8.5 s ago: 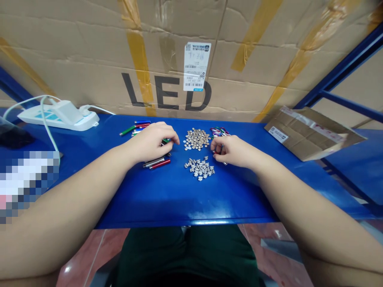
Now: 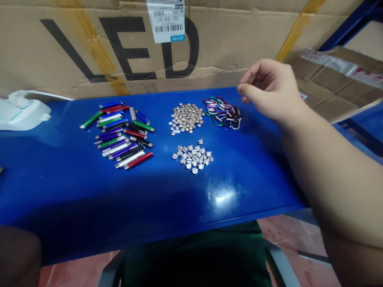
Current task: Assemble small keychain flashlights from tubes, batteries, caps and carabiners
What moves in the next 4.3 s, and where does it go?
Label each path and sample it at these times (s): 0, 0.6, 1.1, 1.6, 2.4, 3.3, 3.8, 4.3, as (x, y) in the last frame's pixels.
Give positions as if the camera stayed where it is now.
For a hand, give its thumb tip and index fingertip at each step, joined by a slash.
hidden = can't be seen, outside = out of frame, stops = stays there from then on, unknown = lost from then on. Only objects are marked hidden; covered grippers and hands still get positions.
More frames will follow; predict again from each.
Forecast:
red flashlight tube: (136, 134) (136, 134) (136, 134) (135, 135) (137, 115) (168, 131) (172, 138) (175, 136)
silver button battery: hidden hidden hidden hidden hidden hidden (190, 122) (180, 129)
right hand: (229, 91)/(243, 88) (234, 90)/(242, 87) (236, 92)/(241, 90) (247, 93)/(251, 91) (201, 132)/(191, 130) (201, 132)/(197, 138) (192, 124)/(194, 125) (186, 132)/(187, 140)

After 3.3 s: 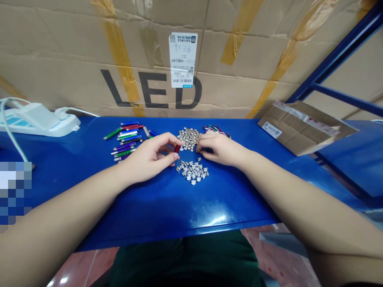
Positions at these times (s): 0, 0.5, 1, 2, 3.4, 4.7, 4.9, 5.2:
red flashlight tube: (177, 148) (180, 153) (182, 152) (179, 154) (180, 157) (165, 139) stops
silver button battery: hidden (194, 143) (188, 148) hidden hidden hidden hidden hidden
silver button battery: hidden hidden hidden (201, 151) (187, 157) hidden hidden hidden
left hand: (180, 156)/(182, 148) (185, 159)/(186, 150) (186, 160)/(186, 151) (182, 157)/(183, 154) (185, 161)/(186, 157) (170, 144)/(171, 137) stops
right hand: (201, 151)/(198, 155) (195, 145)/(197, 145) (191, 150)/(192, 155) (204, 152)/(200, 154) (190, 158)/(191, 160) (187, 152)/(183, 153) (187, 153)/(183, 152) (188, 153)/(186, 155)

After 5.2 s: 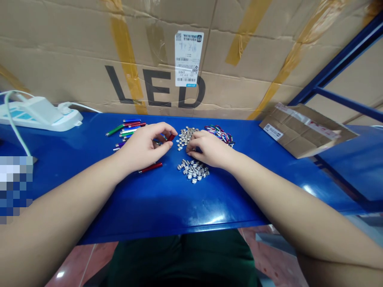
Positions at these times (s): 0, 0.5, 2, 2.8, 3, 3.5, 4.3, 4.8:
red flashlight tube: (170, 138) (170, 138) (168, 138) (170, 141) (169, 141) (174, 146) stops
silver button battery: hidden hidden hidden (238, 226) (239, 228) (195, 139) (182, 146) (181, 146)
left hand: (174, 144)/(176, 137) (174, 143)/(176, 137) (171, 144)/(173, 137) (173, 146)/(176, 140) (173, 147)/(176, 140) (177, 151)/(180, 142) (177, 152)/(181, 147) (177, 152)/(181, 148)
right hand: (190, 152)/(187, 154) (194, 150)/(191, 152) (219, 169)/(213, 170) (244, 226)/(240, 232) (247, 226)/(243, 233) (195, 141)/(199, 141) (179, 149)/(185, 144) (178, 149)/(184, 145)

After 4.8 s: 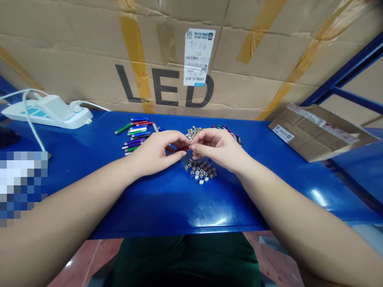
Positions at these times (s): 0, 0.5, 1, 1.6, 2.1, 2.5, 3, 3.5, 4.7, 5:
silver button battery: hidden hidden hidden (215, 153) (200, 144) (194, 151) hidden hidden hidden hidden
silver end cap: hidden hidden hidden hidden hidden hidden hidden hidden (207, 161) (205, 152)
right hand: (188, 150)/(193, 146) (188, 155)/(196, 147) (194, 149)/(198, 143) (219, 155)/(213, 153) (200, 146)/(201, 144) (192, 156)/(199, 152) (203, 140)/(211, 139) (231, 149)/(227, 146) (210, 163)/(209, 164) (207, 159)/(211, 155)

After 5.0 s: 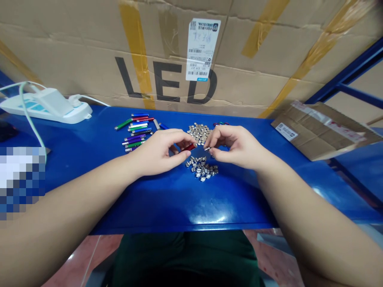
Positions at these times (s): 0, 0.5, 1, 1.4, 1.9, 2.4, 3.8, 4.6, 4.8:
silver end cap: (207, 148) (200, 146) (201, 146) (202, 150) (190, 183) (190, 183) (198, 145) stops
right hand: (210, 155)/(214, 151) (200, 153)/(199, 146) (201, 150)/(200, 146) (197, 152)/(204, 151) (196, 152)/(199, 148) (202, 147)/(203, 147) (198, 147)/(198, 141) (197, 153)/(198, 144) (197, 150)/(198, 142)

